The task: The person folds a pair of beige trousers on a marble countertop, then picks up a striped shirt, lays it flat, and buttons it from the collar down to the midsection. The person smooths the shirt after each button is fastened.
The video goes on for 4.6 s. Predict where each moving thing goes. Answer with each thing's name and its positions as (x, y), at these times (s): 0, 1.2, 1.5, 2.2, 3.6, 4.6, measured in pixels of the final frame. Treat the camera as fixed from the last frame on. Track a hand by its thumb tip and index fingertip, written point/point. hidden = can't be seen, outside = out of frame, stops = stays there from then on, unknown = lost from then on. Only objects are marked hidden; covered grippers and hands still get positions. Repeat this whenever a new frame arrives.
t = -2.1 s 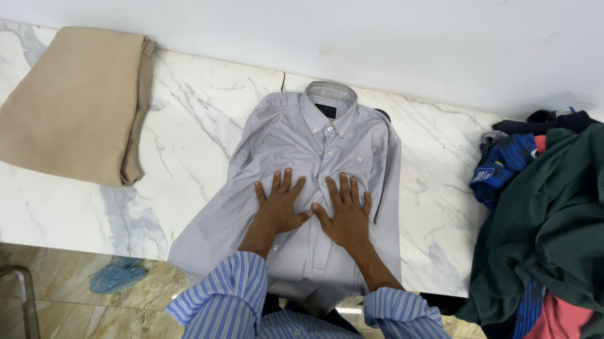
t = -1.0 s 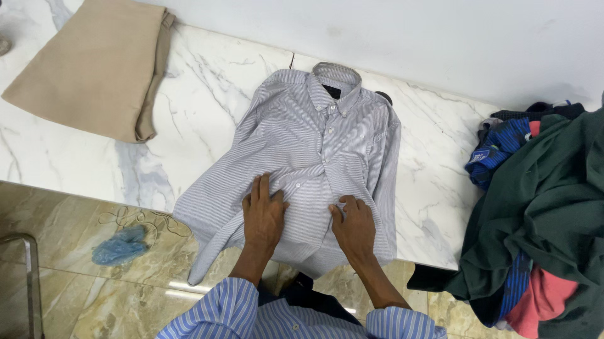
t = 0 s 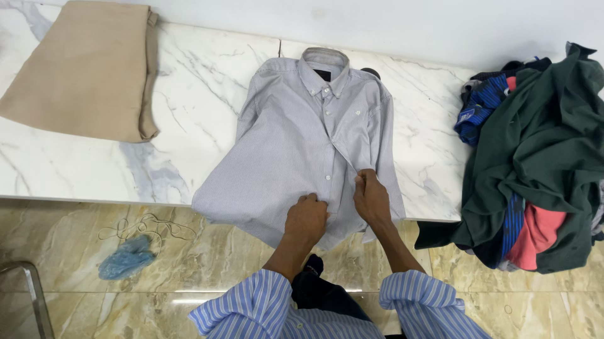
left hand: (323, 218)/(321, 213) (325, 187)/(321, 183) (321, 185)/(320, 184) (323, 185)/(323, 190) (330, 183)/(322, 186) (321, 187)/(308, 177)
right hand: (359, 178)/(360, 177) (338, 184)/(344, 181) (328, 183)/(332, 185) stops

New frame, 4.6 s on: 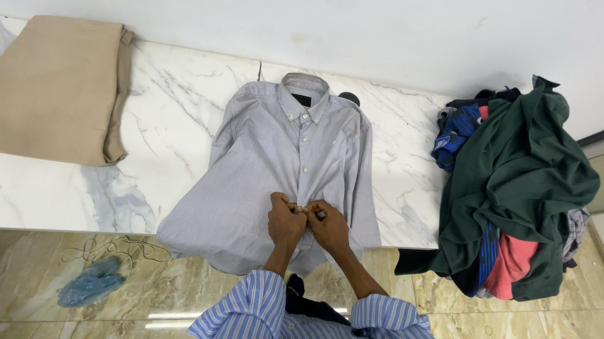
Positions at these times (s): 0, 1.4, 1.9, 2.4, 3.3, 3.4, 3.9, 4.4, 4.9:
grey striped button-up shirt: (286, 176) (288, 178) (290, 176) (294, 162) (296, 156) (295, 156) (295, 163) (289, 174) (289, 176)
left hand: (300, 211)/(287, 200) (289, 233)/(281, 210) (286, 223)/(283, 201) (289, 195)/(286, 175) (290, 169)/(283, 152) (291, 172)/(285, 153) (292, 202)/(297, 188) (286, 233)/(296, 217) (293, 231)/(298, 216)
right hand: (305, 210)/(306, 211) (304, 240)/(313, 219) (307, 228)/(317, 206) (310, 197)/(319, 177) (315, 167)/(322, 156) (316, 171)/(325, 161) (339, 182)/(341, 183) (327, 209)/(329, 213) (322, 217)/(318, 220)

